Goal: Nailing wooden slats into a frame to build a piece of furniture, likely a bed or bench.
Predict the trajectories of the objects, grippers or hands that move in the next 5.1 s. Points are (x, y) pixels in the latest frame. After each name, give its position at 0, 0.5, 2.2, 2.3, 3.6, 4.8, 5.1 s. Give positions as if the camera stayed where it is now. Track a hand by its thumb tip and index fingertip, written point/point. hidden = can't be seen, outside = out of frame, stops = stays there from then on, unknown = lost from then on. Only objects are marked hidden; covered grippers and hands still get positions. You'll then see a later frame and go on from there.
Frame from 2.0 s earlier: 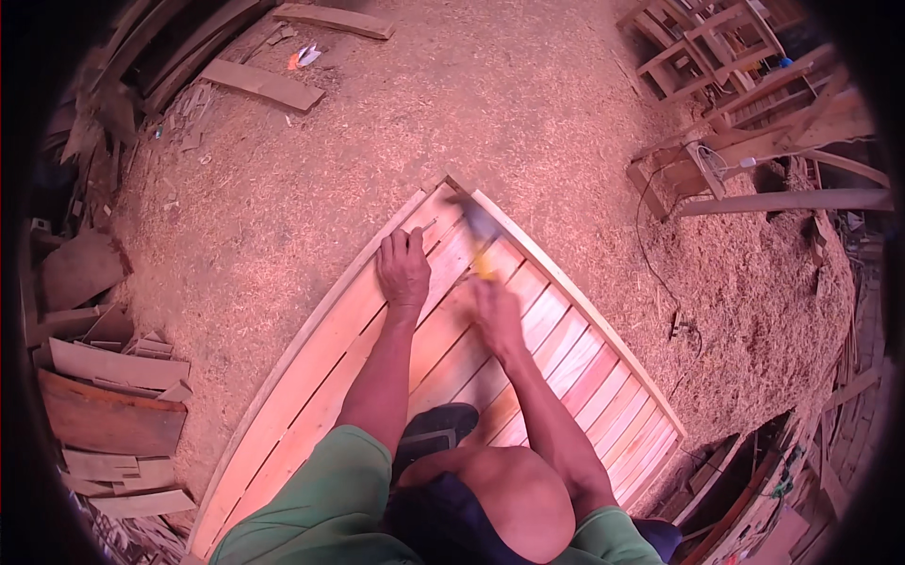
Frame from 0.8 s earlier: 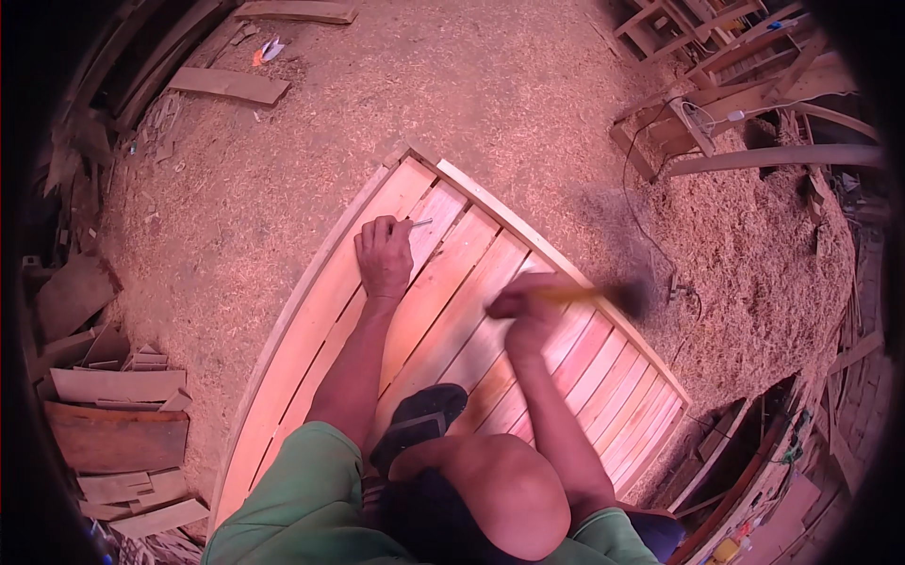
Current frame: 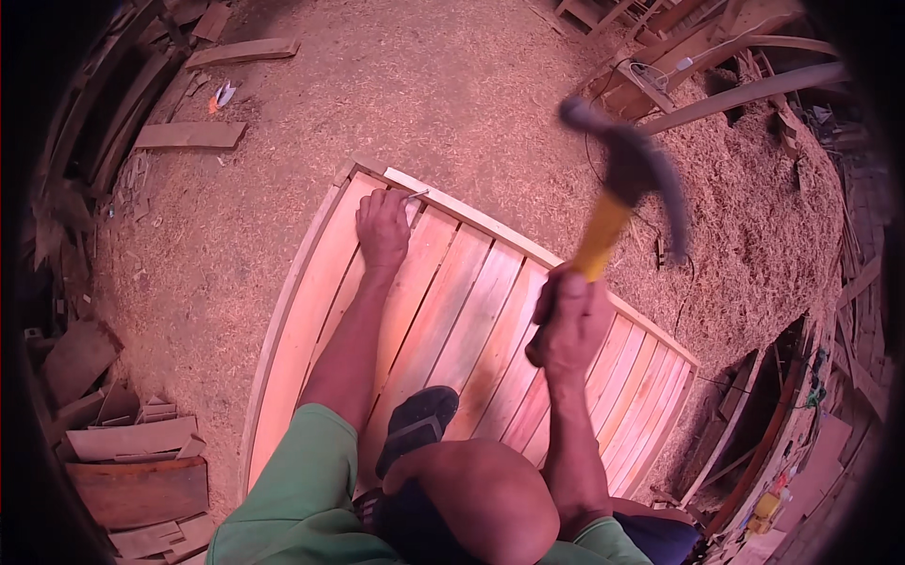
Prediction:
yellow-handled claw hammer: (595, 254) (722, 260) (794, 386) (805, 392) (653, 317) (690, 307) (605, 319)
thin metal nail punch: (416, 196) (419, 193) (485, 218) (484, 218) (415, 240) stops
left hand: (403, 201)/(406, 193) (405, 201)/(411, 192) (476, 210)/(479, 208) (474, 209)/(477, 207) (400, 240)/(405, 233) stops
right hand: (575, 275)/(554, 282) (733, 298)/(652, 214) (803, 437)/(785, 343) (802, 446)/(790, 348) (640, 342)/(597, 317) (695, 330)/(635, 295) (588, 332)/(552, 298)

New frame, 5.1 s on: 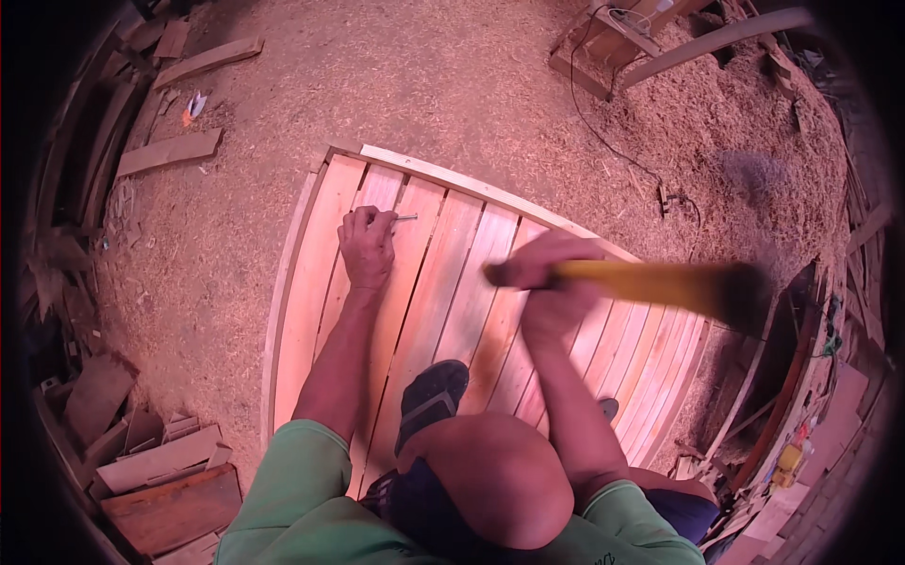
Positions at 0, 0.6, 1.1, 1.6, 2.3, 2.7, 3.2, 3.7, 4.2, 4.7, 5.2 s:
yellow-handled claw hammer: (608, 277) (562, 284) (781, 351) (536, 301) (784, 372) (587, 287) (656, 325) (762, 337) (581, 294) (775, 378) (559, 327)
thin metal nail punch: (404, 218) (444, 228) (443, 229) (448, 229) (555, 219) (558, 218) (483, 174) (464, 181) (469, 167) (552, 217) (541, 214)
left hand: (391, 224)/(396, 215) (426, 229)/(430, 224) (428, 230)/(432, 225) (436, 233)/(441, 226) (545, 208)/(549, 207) (548, 209)/(552, 208) (475, 172)/(478, 169) (450, 174)/(454, 171) (463, 169)/(469, 165) (543, 209)/(547, 207) (526, 213)/(530, 210)
right hand: (590, 292)/(549, 259) (555, 295)/(539, 316) (769, 404)/(726, 302) (533, 310)/(528, 323) (788, 406)/(767, 340) (595, 298)/(586, 306) (648, 329)/(625, 339) (767, 360)/(722, 299) (577, 300)/(562, 311) (776, 411)/(756, 343) (554, 333)/(547, 341)

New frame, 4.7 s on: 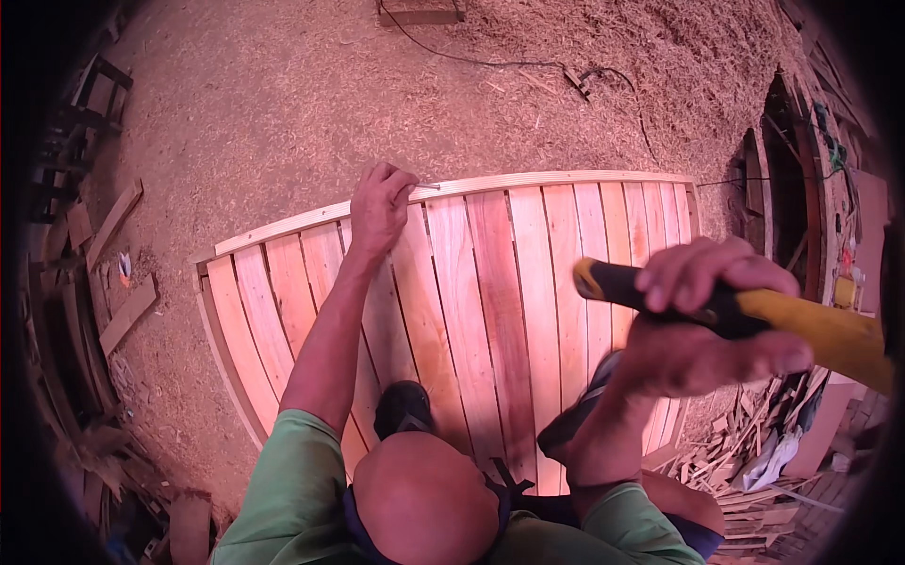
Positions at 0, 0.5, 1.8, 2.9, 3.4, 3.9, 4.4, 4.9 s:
yellow-handled claw hammer: (778, 314) (498, 294) (471, 323) (490, 310) (788, 371) (508, 306) (733, 322) (560, 299)
thin metal nail punch: (426, 186) (404, 195) (377, 255) (413, 248) (443, 238) (436, 241) (475, 227) (486, 226)
left hand: (411, 186)/(414, 181) (388, 205)/(390, 199) (363, 266)/(365, 258) (402, 256)/(402, 249) (425, 244)/(428, 237) (420, 241)/(422, 235) (461, 227)/(464, 221) (464, 229)/(465, 224)
right hand: (789, 375)/(726, 255) (493, 304)/(495, 313) (464, 335)/(472, 332) (487, 321)/(490, 332) (798, 445)/(756, 320) (505, 314)/(502, 323) (751, 335)/(693, 308) (558, 309)/(545, 309)

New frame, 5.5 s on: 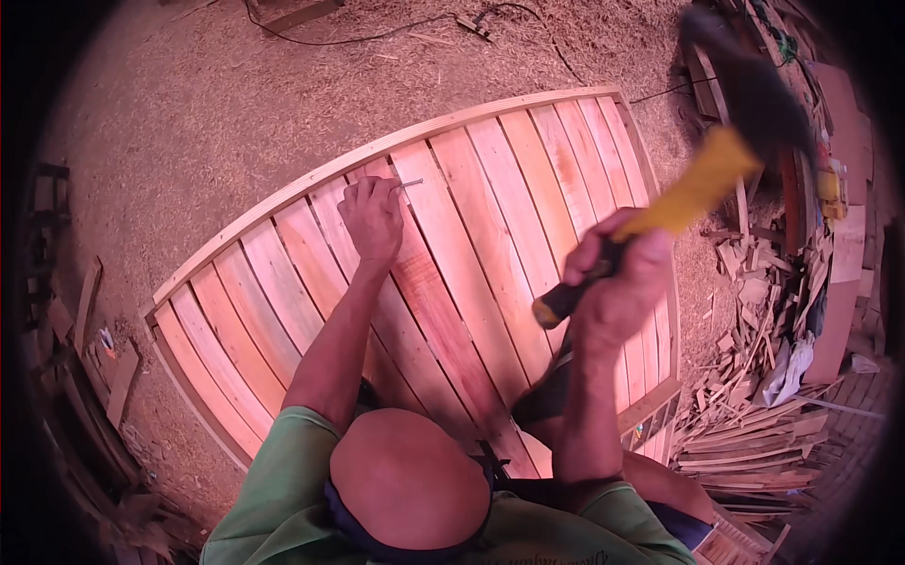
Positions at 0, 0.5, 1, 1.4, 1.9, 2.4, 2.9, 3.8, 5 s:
yellow-handled claw hammer: (658, 220) (523, 245) (554, 195) (529, 201) (526, 201) (594, 190) (776, 130) (687, 133) (715, 128)
thin metal nail punch: (410, 184) (429, 180) (363, 124) (429, 104) (493, 91) (534, 92) (562, 93) (573, 94) (490, 108)
left hand: (395, 189)/(395, 183) (395, 191)/(396, 184) (346, 127)/(343, 121) (291, 180)/(292, 176) (483, 90)/(488, 85) (549, 77)/(548, 77) (554, 89)/(557, 87) (559, 91)/(562, 88) (476, 106)/(478, 104)
right hand: (658, 229)/(603, 226) (506, 253)/(497, 254) (537, 195)/(523, 219) (523, 191)/(509, 205) (512, 196)/(505, 200) (588, 189)/(581, 203) (792, 138)/(762, 115) (673, 125)/(662, 130) (713, 129)/(684, 127)

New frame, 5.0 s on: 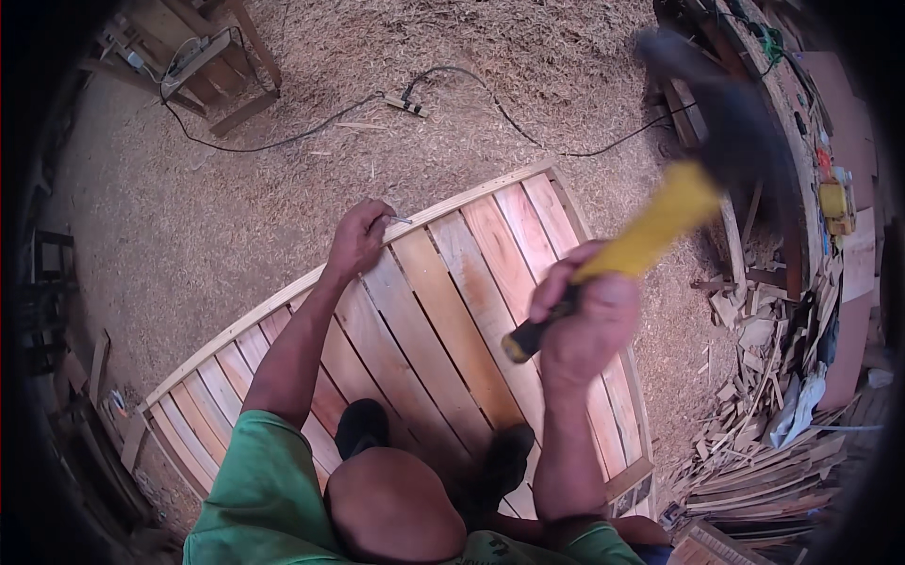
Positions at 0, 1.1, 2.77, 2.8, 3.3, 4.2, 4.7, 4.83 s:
yellow-handled claw hammer: (622, 257) (466, 324) (515, 309) (526, 308) (601, 260) (739, 287) (574, 271) (634, 262)
thin metal nail punch: (400, 219) (311, 253) (394, 275) (408, 268) (505, 219) (528, 207) stops
left hand: (385, 220)/(388, 217) (299, 254)/(303, 247) (382, 284)/(384, 276) (395, 276)/(398, 268) (491, 221)/(493, 217) (518, 209)/(517, 205) stops
right hand: (609, 269)/(572, 262) (458, 333)/(467, 345) (507, 321)/(506, 335) (517, 319)/(515, 333) (584, 261)/(580, 264) (739, 288)/(713, 268) (568, 279)/(563, 292) (628, 268)/(611, 279)

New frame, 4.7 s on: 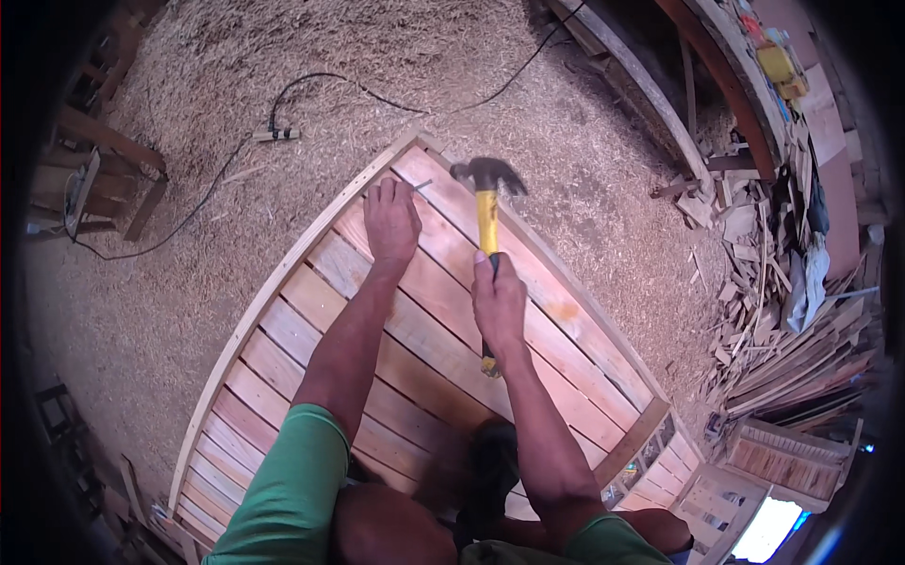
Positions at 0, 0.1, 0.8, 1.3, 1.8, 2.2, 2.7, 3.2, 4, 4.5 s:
yellow-handled claw hammer: (488, 243) (539, 214) (475, 302) (522, 253) (605, 245) (461, 316) (461, 306) (649, 283) (440, 327) (573, 372)
thin metal nail punch: (420, 186) (414, 190) (414, 209) (393, 215) (394, 216) (397, 219) (364, 242) (369, 244) (338, 270) (348, 274)
left hand: (413, 197)/(409, 192) (408, 197)/(405, 194) (400, 215)/(400, 211) (380, 223)/(379, 219) (386, 225)/(386, 218) (387, 228)/(384, 223) (354, 249)/(352, 246) (360, 252)/(357, 247) (331, 279)/(328, 277) (339, 281)/(336, 276)
right hand: (481, 255)/(485, 270) (530, 226)/(519, 244) (462, 315)/(473, 320) (506, 267)/(495, 282) (599, 265)/(553, 230) (450, 326)/(458, 335) (455, 318)/(460, 332) (639, 290)/(546, 231) (431, 342)/(442, 349) (619, 445)/(503, 325)

